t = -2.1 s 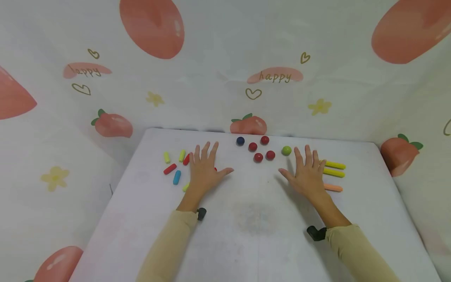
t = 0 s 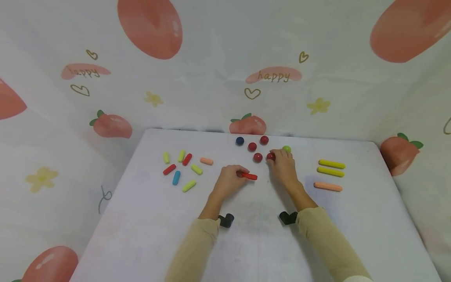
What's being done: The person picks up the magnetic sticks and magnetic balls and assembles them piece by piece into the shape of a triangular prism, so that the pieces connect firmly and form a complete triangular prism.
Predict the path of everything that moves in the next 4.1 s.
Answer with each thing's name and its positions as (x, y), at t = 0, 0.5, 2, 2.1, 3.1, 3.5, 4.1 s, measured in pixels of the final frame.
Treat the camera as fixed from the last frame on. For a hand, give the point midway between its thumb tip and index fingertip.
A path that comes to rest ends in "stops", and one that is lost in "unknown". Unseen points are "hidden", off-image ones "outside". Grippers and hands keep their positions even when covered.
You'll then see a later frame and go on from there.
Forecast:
short red magnetic stick: (249, 176) (256, 180) (267, 180) stops
red magnetic ball: (271, 157) (272, 174) (279, 181) stops
red magnetic ball: (258, 157) (258, 157) (258, 157) (258, 157) (254, 162) (253, 174) (255, 177)
left hand: (247, 177) (254, 182) (254, 161) (254, 159) (253, 163) (253, 175) (254, 178)
right hand: (269, 157) (271, 175) (276, 181) stops

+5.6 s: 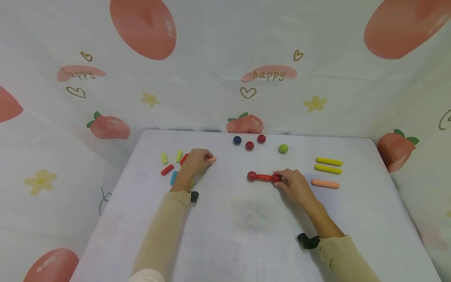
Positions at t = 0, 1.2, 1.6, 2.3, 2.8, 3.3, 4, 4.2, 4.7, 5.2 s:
short red magnetic stick: (264, 178) (260, 178) (260, 178) (260, 178) (261, 180) (261, 180) (261, 179) (260, 180) (255, 178) (253, 168)
red magnetic ball: (275, 179) (272, 180) (272, 179) (273, 179) (273, 180) (273, 180) (272, 181) (272, 180) (264, 187) (249, 178)
red magnetic ball: (252, 176) (248, 177) (248, 178) (249, 176) (249, 177) (249, 177) (249, 176) (249, 177) (248, 169) (256, 159)
short peach magnetic stick: (211, 160) (252, 163) (254, 165) (253, 167) (254, 167) (253, 167) (254, 167) (255, 167) (259, 166) (265, 167)
green magnetic ball: (283, 149) (283, 149) (283, 149) (283, 149) (283, 149) (278, 151) (261, 157) (260, 159) (270, 163) (274, 174)
left hand: (212, 160) (251, 164) (253, 165) (251, 178) (250, 179) (250, 178) (250, 178) (250, 178) (246, 168) (250, 179)
right hand: (273, 180) (269, 181) (269, 181) (269, 181) (282, 150) (278, 151) (260, 157) (259, 158) (267, 164) (272, 177)

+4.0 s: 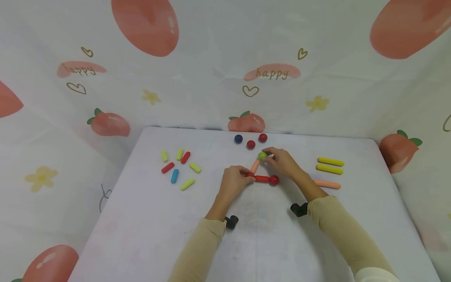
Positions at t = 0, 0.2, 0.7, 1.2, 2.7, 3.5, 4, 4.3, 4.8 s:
short red magnetic stick: (262, 179) (261, 179) (256, 177) (254, 168) (252, 165) stops
red magnetic ball: (273, 180) (273, 180) (265, 186) (250, 177) (247, 173) stops
red magnetic ball: (250, 175) (250, 176) (249, 168) (258, 158) stops
short peach magnetic stick: (255, 166) (256, 167) (260, 165) stops
green magnetic ball: (263, 157) (261, 158) (271, 163) (275, 173) (271, 175) stops
short lime magnetic stick: (195, 168) (195, 168) (195, 168) (195, 168) (197, 169) (242, 166) (260, 172) stops
left hand: (251, 177) (251, 177) (247, 167) (251, 179) (194, 167) (239, 168) (257, 174) (258, 175) (254, 174)
right hand: (262, 156) (261, 158) (269, 163) (273, 176) (269, 175) stops

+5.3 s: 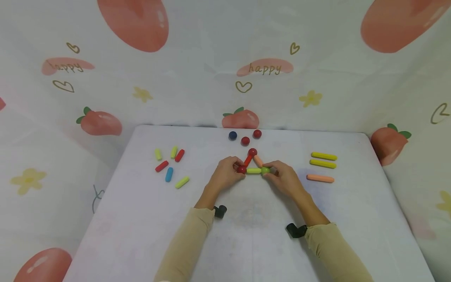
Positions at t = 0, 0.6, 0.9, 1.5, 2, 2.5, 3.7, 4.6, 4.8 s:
short lime magnetic stick: (183, 183) (183, 183) (183, 182) (183, 181) (196, 168) (234, 161) (243, 169) (248, 168) (248, 168)
left hand: (243, 172) (240, 171) (207, 164) (184, 177) (195, 167) (235, 162) (243, 173) (244, 140) (245, 141)

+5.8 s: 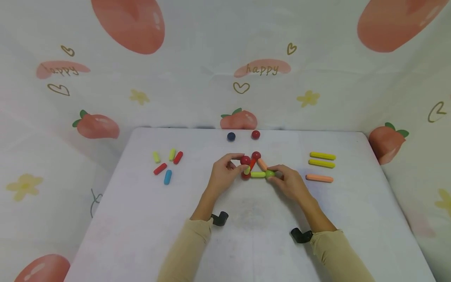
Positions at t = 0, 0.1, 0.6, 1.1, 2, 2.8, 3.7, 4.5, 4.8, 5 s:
red magnetic ball: (245, 176) (246, 176) (245, 172) (245, 168) (249, 159) stops
red magnetic ball: (256, 156) (256, 156) (256, 156) (264, 159) (270, 169) stops
short peach magnetic stick: (262, 164) (262, 164) (263, 164) (263, 170) (259, 174) stops
green magnetic ball: (270, 175) (270, 175) (270, 174) (263, 182) (248, 179) stops
short lime magnetic stick: (258, 175) (258, 175) (258, 174) (253, 174) (249, 168) stops
short lime magnetic stick: (247, 170) (247, 170) (247, 171) (244, 164) (251, 154) stops
red magnetic ball: (245, 161) (247, 161) (248, 163) (246, 156) (252, 147) stops
short red magnetic stick: (178, 157) (178, 157) (178, 157) (178, 157) (178, 157) (180, 155) (204, 157) (249, 174) stops
left hand: (244, 161) (245, 162) (246, 167) (242, 167) (247, 180) (183, 153) (204, 156) (250, 176) (250, 176) (246, 173)

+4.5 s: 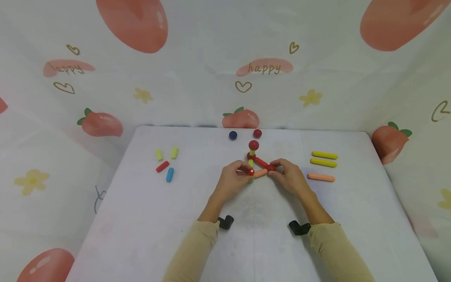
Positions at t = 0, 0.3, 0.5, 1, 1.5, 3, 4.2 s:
short red magnetic stick: (261, 162) (260, 162) (261, 162) (261, 162) (261, 162) (262, 163) (248, 158)
red magnetic ball: (251, 157) (251, 157) (251, 156) (251, 157) (251, 157) (252, 156) (238, 163)
red magnetic ball: (271, 168) (271, 168) (271, 168) (271, 168) (271, 169) (272, 169) (258, 153)
short peach magnetic stick: (260, 173) (260, 173) (260, 173) (261, 173) (261, 173) (261, 174) (258, 161)
green magnetic ball: (249, 178) (250, 178) (250, 178) (249, 179) (249, 179) (249, 179) (260, 173)
short lime magnetic stick: (252, 153) (252, 153) (253, 152) (253, 153) (252, 153) (253, 153) (239, 158)
red magnetic ball: (254, 145) (253, 145) (254, 145) (254, 145) (254, 145) (254, 145) (238, 150)
short red magnetic stick: (250, 172) (250, 172) (250, 173) (251, 174) (250, 173) (251, 174) (261, 170)
dark blue magnetic ball: (233, 135) (233, 135) (233, 135) (233, 135) (234, 136) (252, 168) (263, 163)
left hand: (252, 174) (251, 175) (248, 172) (230, 137) (233, 136) (250, 167) (238, 164)
right hand: (269, 169) (269, 169) (269, 169) (269, 169) (269, 170) (269, 169) (259, 175)

